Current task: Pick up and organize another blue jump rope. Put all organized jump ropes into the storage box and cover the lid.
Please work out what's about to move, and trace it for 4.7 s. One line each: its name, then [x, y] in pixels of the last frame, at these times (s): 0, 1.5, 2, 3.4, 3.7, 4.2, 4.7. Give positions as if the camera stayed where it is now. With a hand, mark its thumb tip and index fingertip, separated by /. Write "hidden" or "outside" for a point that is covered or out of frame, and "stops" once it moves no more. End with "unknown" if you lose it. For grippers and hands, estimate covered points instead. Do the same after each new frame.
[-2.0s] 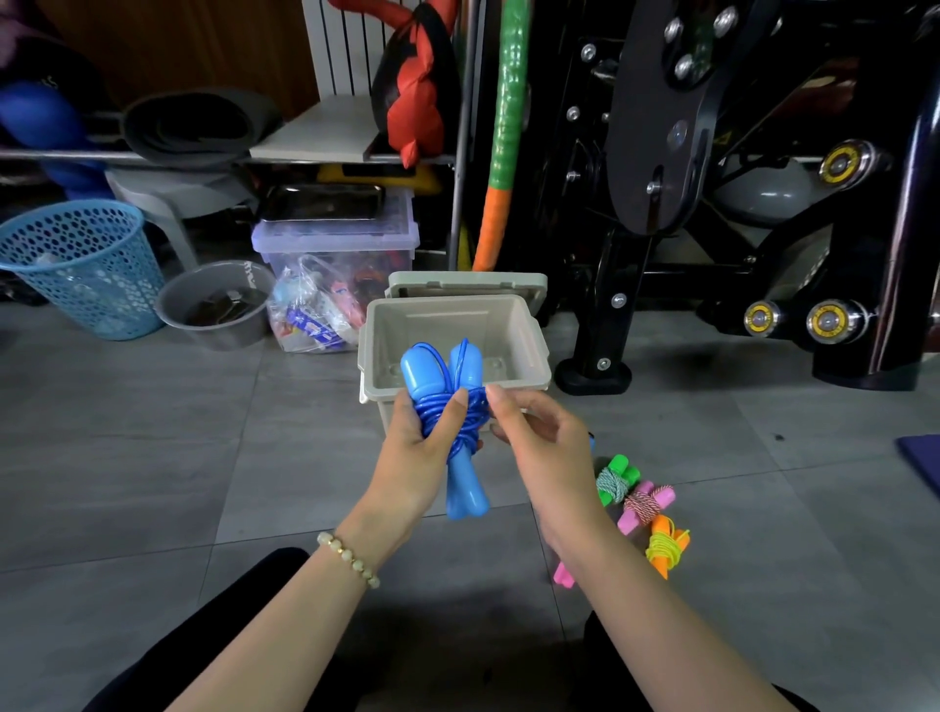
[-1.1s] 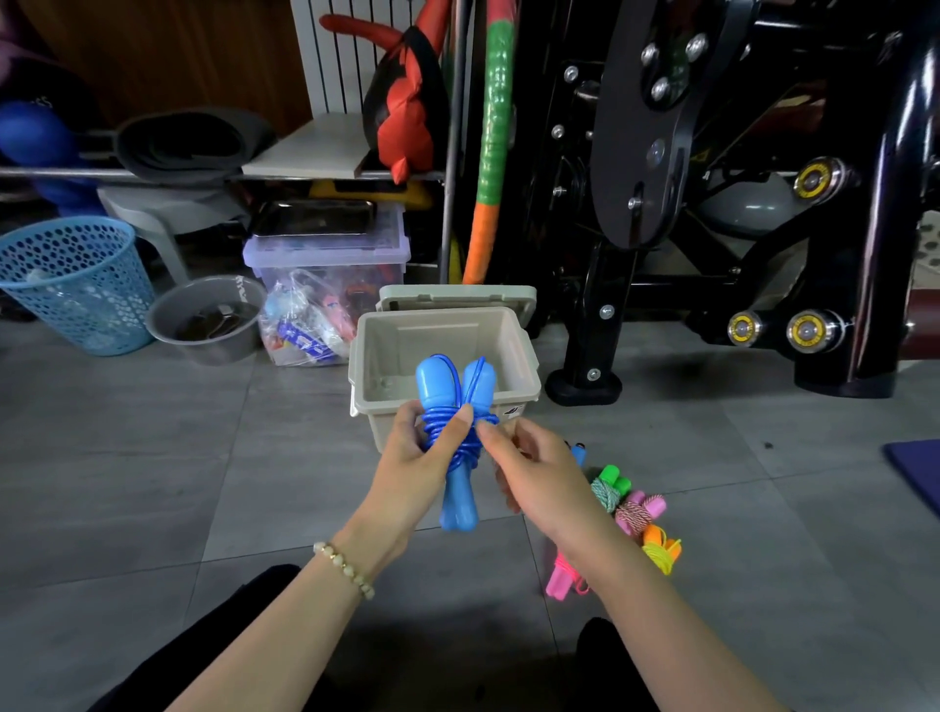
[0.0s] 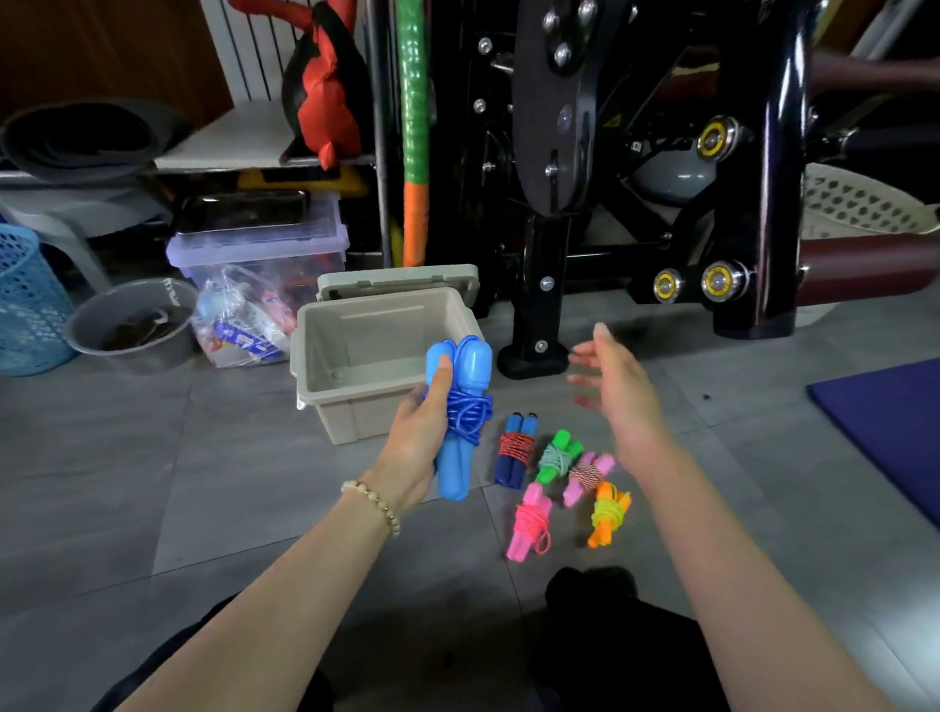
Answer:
blue jump rope with blue cord: [461, 413] [545, 469] [451, 305] [411, 367] stops
pink jump rope with pink cord: [530, 523] [520, 492] [396, 315] [373, 375] stops
left hand: [449, 356]/[474, 387] [530, 452]/[520, 468] [388, 296]/[399, 309] [385, 345]/[371, 337] [446, 341]/[439, 333] [514, 429]/[503, 418] [518, 430]/[508, 442]
right hand: [593, 325]/[570, 347] [548, 454]/[538, 457] [448, 295]/[440, 304] [415, 347]/[421, 322] [474, 356]/[486, 330] [544, 454]/[568, 459] [541, 439]/[551, 457]

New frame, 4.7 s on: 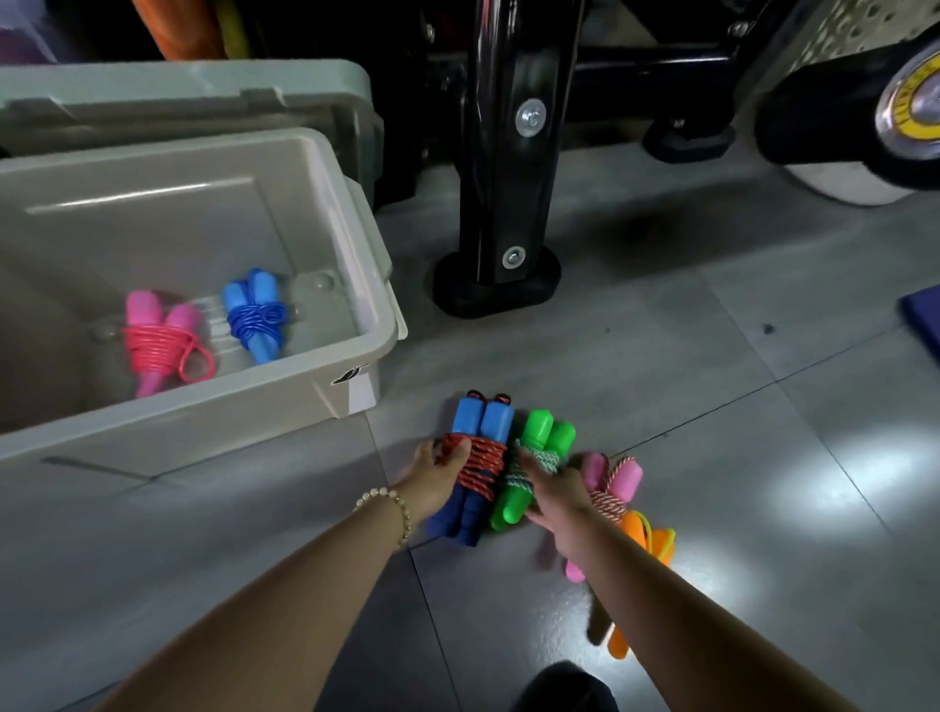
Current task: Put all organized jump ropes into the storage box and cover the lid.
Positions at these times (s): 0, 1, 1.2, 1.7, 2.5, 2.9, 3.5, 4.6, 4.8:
blue jump rope with red patterned cord: [474, 465] outside [17, 293] [118, 331] [56, 363] stops
green jump rope: [532, 467] [182, 222] [192, 243] [198, 314] [183, 328] stops
pink jump rope with striped cord: [604, 504] [604, 504] [604, 504] [604, 504] [604, 504] [604, 504] [594, 506] [86, 295] [4, 287]
orange jump rope with yellow cord: [642, 565] [642, 565] [642, 565] [642, 565] [642, 565] [642, 565] [630, 576] [245, 333] [251, 276]
left hand: [473, 439]/[456, 448] outside/[19, 246] [32, 233]/[31, 273] [138, 313]/[84, 297] [267, 298]/[244, 224] [534, 498]/[500, 430] [608, 520]/[578, 483] [42, 247]/[76, 281] outside
right hand: [517, 446]/[532, 465] [155, 220]/[190, 225] [143, 233]/[204, 246] [167, 314]/[219, 309] [356, 310]/[394, 251] [627, 510]/[673, 469] [623, 533]/[622, 557] [228, 251]/[242, 301] [241, 202]/[257, 220]

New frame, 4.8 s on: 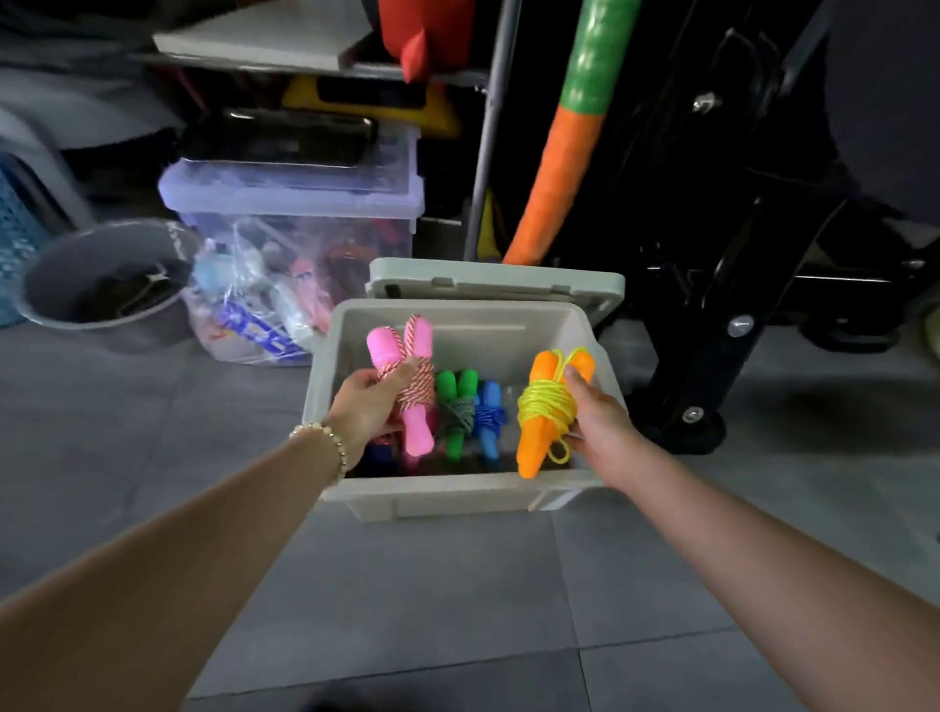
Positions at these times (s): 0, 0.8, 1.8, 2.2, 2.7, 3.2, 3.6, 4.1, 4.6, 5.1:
pink jump rope with striped cord: [410, 382] [425, 408] [407, 461] [407, 461] hidden hidden hidden hidden hidden hidden
orange jump rope with yellow cord: [548, 407] [517, 408] [522, 467] [522, 467] hidden hidden hidden hidden hidden hidden
gray-green storage box lid: [495, 286] [495, 286] [456, 334] [455, 335] [447, 403] [470, 438] [454, 470] [455, 477] [440, 481] [441, 481]
left hand: [416, 360]/[411, 382] [438, 375]/[422, 361] [399, 338]/[388, 309] [367, 319]/[354, 282] [297, 252]/[223, 240] [329, 391]/[260, 350] [308, 418]/[300, 382] [307, 428]/[291, 401] [520, 462]/[501, 417] [519, 460]/[504, 420]
right hand: [564, 365]/[556, 371] [521, 377]/[533, 372] [500, 344]/[517, 324] [517, 341]/[550, 301] [694, 400]/[707, 364] [651, 403]/[661, 436] [601, 419]/[621, 450] [600, 441]/[625, 449] [587, 453]/[618, 471] [590, 453]/[614, 461]

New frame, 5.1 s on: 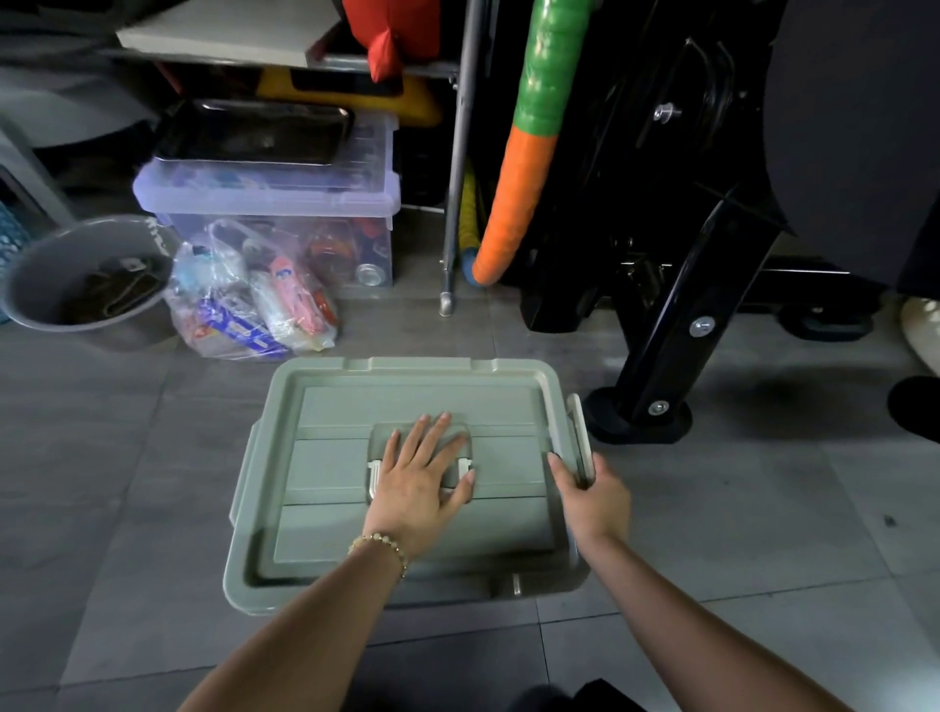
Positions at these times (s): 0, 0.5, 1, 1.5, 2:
left hand: [475, 467]/[468, 424] [430, 435]/[430, 397] [267, 466]/[253, 500] [274, 464]/[260, 467] [266, 461]/[251, 466]
right hand: [549, 454]/[574, 459] [460, 444]/[478, 399] [336, 508]/[353, 458] [331, 501]/[348, 448] [322, 454]/[335, 399]

